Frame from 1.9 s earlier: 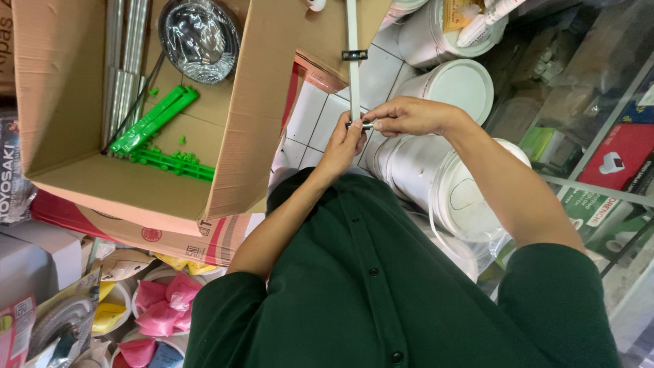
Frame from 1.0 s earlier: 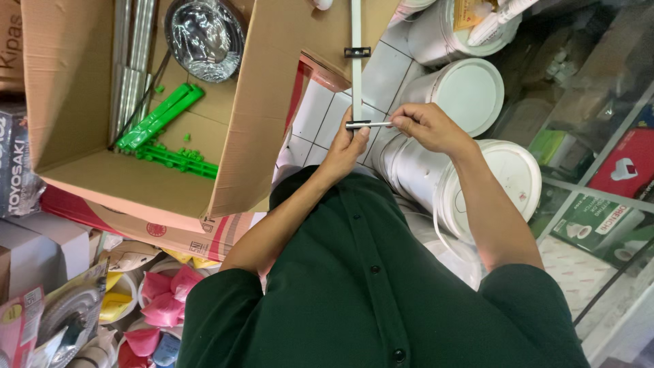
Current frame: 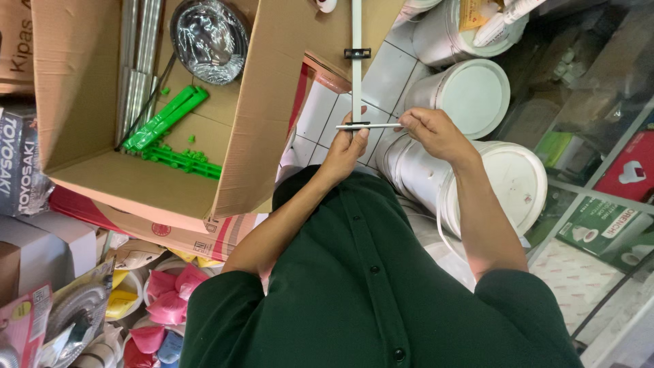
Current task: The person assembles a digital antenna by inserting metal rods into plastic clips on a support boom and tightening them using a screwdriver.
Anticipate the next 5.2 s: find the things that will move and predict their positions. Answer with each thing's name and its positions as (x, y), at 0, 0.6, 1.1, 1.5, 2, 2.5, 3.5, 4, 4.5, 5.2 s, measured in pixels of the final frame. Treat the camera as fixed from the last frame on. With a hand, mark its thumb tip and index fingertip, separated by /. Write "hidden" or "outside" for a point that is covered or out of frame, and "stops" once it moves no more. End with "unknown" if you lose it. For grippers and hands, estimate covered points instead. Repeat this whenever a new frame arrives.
short metal rod: (377, 126) (371, 126) (368, 126) (367, 127) (365, 127) (363, 127) (361, 127) (362, 127) (361, 126) (361, 118)
antenna boom with black clips: (357, 63) (356, 64) (355, 64) (358, 65) (357, 65) (358, 64) (359, 65) (359, 66) (357, 64) outside
left hand: (366, 131)/(366, 108) (366, 131)/(366, 108) (367, 135)/(366, 109) (368, 136)/(368, 109) (369, 135)/(368, 109) (369, 135)/(367, 109) (369, 135)/(368, 110) (368, 141)/(367, 108) (312, 115)/(363, 107) (328, 198)/(333, 161)
right hand: (402, 120)/(401, 131) (399, 118)/(390, 120) (397, 125)/(394, 124) (391, 132)/(394, 124) (391, 130)/(391, 118) (392, 121)/(392, 126) (395, 121)/(396, 126) (435, 108)/(410, 111) (400, 125)/(393, 118) (366, 122)/(367, 106)

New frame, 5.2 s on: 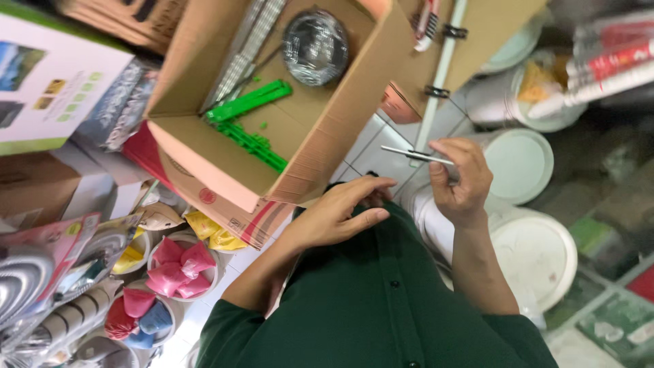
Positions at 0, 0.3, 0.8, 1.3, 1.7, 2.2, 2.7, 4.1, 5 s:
short metal rod: (417, 155) hidden hidden hidden (437, 179) stops
long metal rod: hidden hidden hidden hidden hidden (242, 13) (394, 57) (517, 147) (524, 134)
antenna boom with black clips: (442, 72) (442, 72) (442, 72) (442, 72) (442, 72) (442, 72) (442, 72) (442, 72) (475, 88)
left hand: (384, 215)/(394, 185) (314, 167)/(311, 147) (248, 58)/(246, 50) (262, 41)/(257, 32) (261, 39)/(261, 43) (237, 32)/(236, 29) (298, 112)/(306, 97) (423, 140)/(410, 105) (447, 144)/(431, 146)
right hand: (432, 159)/(437, 145) (354, 141)/(351, 127) (254, 57)/(244, 36) (262, 40)/(263, 22) (262, 34)/(265, 19) outside (479, 8)/outside (498, 144)/(496, 135) (504, 129)/(501, 119)

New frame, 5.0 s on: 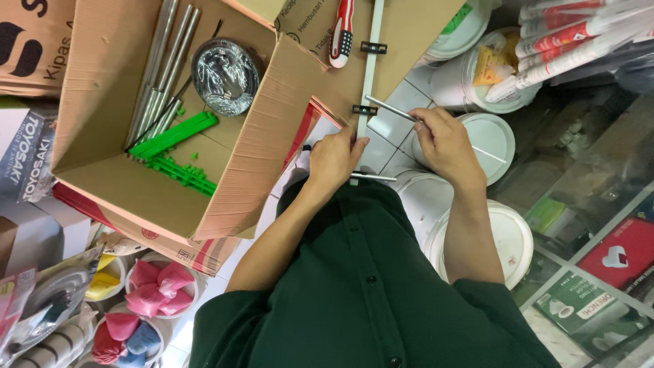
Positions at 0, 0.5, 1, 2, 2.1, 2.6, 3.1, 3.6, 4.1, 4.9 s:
long metal rod: (436, 129) (437, 130) (450, 126) (452, 129) (453, 128) (447, 129) (447, 127) (445, 131) (441, 133) (428, 132)
antenna boom with black clips: (368, 87) (364, 94) (363, 95) (363, 97) (364, 97) (365, 95) (364, 95) (364, 97) stops
left hand: (367, 140)/(354, 142) (363, 147)/(352, 146) (362, 145)/(353, 146) (359, 140)/(351, 150) (359, 140)/(352, 149) (361, 139)/(352, 147) (349, 125)/(341, 127) (352, 119)/(346, 122) (354, 119)/(346, 123) (354, 120)/(348, 128)
right hand: (416, 125)/(412, 114) (412, 124)/(409, 115) (402, 125)/(400, 117) (402, 131)/(390, 121) (403, 130)/(390, 121) (390, 128)/(391, 122) (387, 122)/(386, 113) (375, 121)/(370, 117) (374, 124)/(370, 124) (372, 125)/(370, 124)

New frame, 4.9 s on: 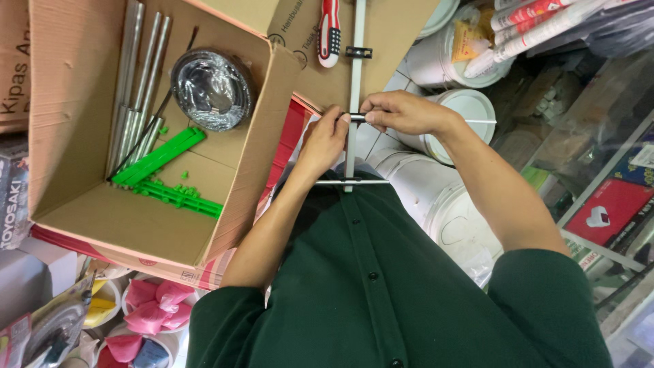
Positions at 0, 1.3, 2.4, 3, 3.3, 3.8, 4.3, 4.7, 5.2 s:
left hand: (348, 115)/(343, 124) (368, 140)/(353, 148) (367, 139)/(351, 148) (366, 139)/(350, 149) (365, 141)/(350, 147) (364, 142)/(352, 149) (364, 144)/(350, 151) (365, 144)/(352, 150) (359, 147)/(348, 156)
right hand: (368, 119)/(365, 117) (403, 118)/(407, 111) (401, 115)/(399, 116) (420, 116)/(422, 109) (419, 114)/(417, 114) (425, 121)/(428, 109) (485, 121)/(487, 111) (490, 120)/(491, 115) (496, 121)/(499, 115)

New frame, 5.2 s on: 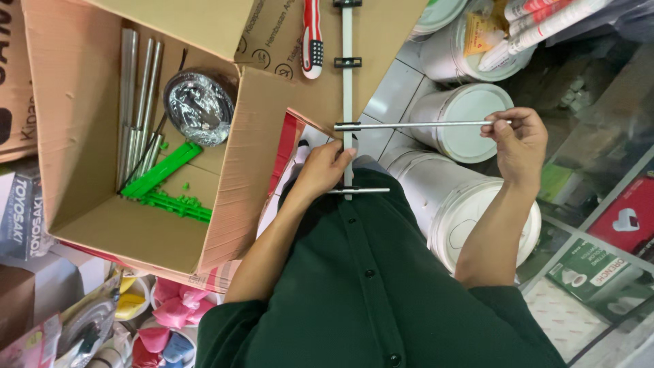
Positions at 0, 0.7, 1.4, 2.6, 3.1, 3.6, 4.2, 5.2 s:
long metal rod: (422, 125) (419, 129) (417, 128) (412, 131) (414, 130) (411, 129) stops
right hand: (500, 120)/(505, 113) (493, 123)/(493, 121) (494, 116)/(487, 129) (485, 124)/(483, 128) (478, 126)/(480, 123) (480, 117)/(476, 128) (482, 118)/(479, 126) (476, 121)/(473, 120)

